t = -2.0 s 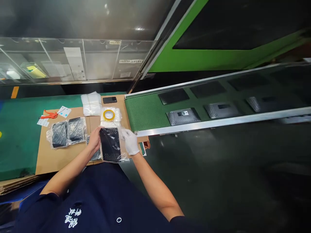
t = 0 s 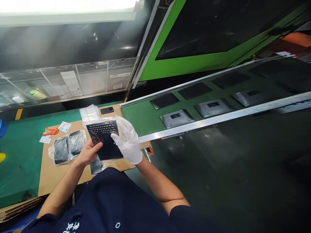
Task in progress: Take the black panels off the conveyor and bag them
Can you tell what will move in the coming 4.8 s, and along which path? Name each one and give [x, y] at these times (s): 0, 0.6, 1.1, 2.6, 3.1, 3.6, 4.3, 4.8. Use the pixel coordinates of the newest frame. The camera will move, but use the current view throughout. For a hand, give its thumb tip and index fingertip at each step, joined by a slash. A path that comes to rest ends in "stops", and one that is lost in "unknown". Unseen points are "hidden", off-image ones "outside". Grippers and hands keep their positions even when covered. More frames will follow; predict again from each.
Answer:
black perforated panel in a clear bag: [105, 139] [101, 145] [96, 153] [84, 177] [102, 153] [95, 159] [99, 157] [79, 176]
small stack of bagged black panels: [96, 166] [96, 166] [96, 166] [96, 166] [96, 166] [96, 164] [100, 160] [79, 179]
left hand: [103, 143]/[104, 138] [99, 148]/[103, 143] [93, 151]/[95, 150] [90, 176]/[87, 171] [77, 157]/[76, 157] [93, 162]/[90, 160] [97, 163]/[93, 161] [70, 174]/[73, 169]
right hand: [113, 134]/[115, 119] [114, 142]/[112, 134] [107, 146]/[108, 136] [95, 167]/[88, 163] [103, 161]/[103, 156] unknown

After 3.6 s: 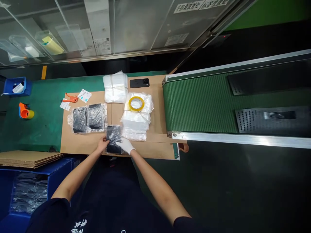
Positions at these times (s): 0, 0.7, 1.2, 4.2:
black perforated panel in a clear bag: [114, 138] [119, 139] [96, 157] hidden
small stack of bagged black panels: [114, 143] [120, 143] [94, 160] [100, 129]
stack of bagged black panels: [96, 116] [96, 116] [96, 116] [100, 123]
left hand: [111, 141]/[108, 138] [116, 146]/[112, 142] [87, 153]/[90, 149] [103, 136]/[101, 127]

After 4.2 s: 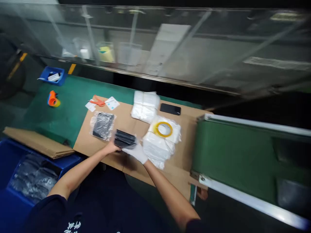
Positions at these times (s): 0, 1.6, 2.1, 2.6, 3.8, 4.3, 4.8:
stack of bagged black panels: [103, 126] [103, 126] [103, 126] [104, 125] [104, 133] [102, 133] [96, 133]
left hand: [124, 150]/[123, 140] outside [32, 189]/[37, 183] [98, 127]/[97, 123] [103, 138]/[102, 128] [99, 141]/[100, 126] [96, 141]/[95, 133]

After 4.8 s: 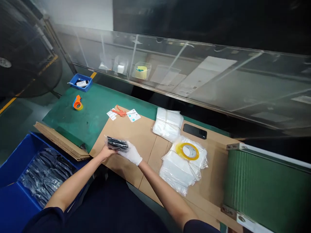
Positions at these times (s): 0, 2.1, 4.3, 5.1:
left hand: [120, 152]/[117, 143] [4, 212]/[16, 200] unknown
right hand: [116, 150]/[117, 143] [68, 175]/[70, 177] unknown

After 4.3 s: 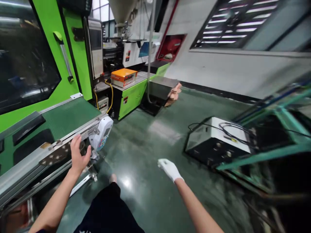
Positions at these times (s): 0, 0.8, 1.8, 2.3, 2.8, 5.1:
green belt conveyor: [34, 146] [34, 146] [77, 102] [76, 103] [76, 103] [74, 105]
left hand: [90, 146]/[82, 137] [114, 122]/[110, 118] [118, 117]/[117, 131] [117, 116]/[117, 130] [115, 116]/[115, 127] [114, 117]/[112, 126]
right hand: [159, 160]/[158, 164] [92, 94]/[89, 95] [87, 93]/[78, 98] [85, 96]/[78, 99] stops

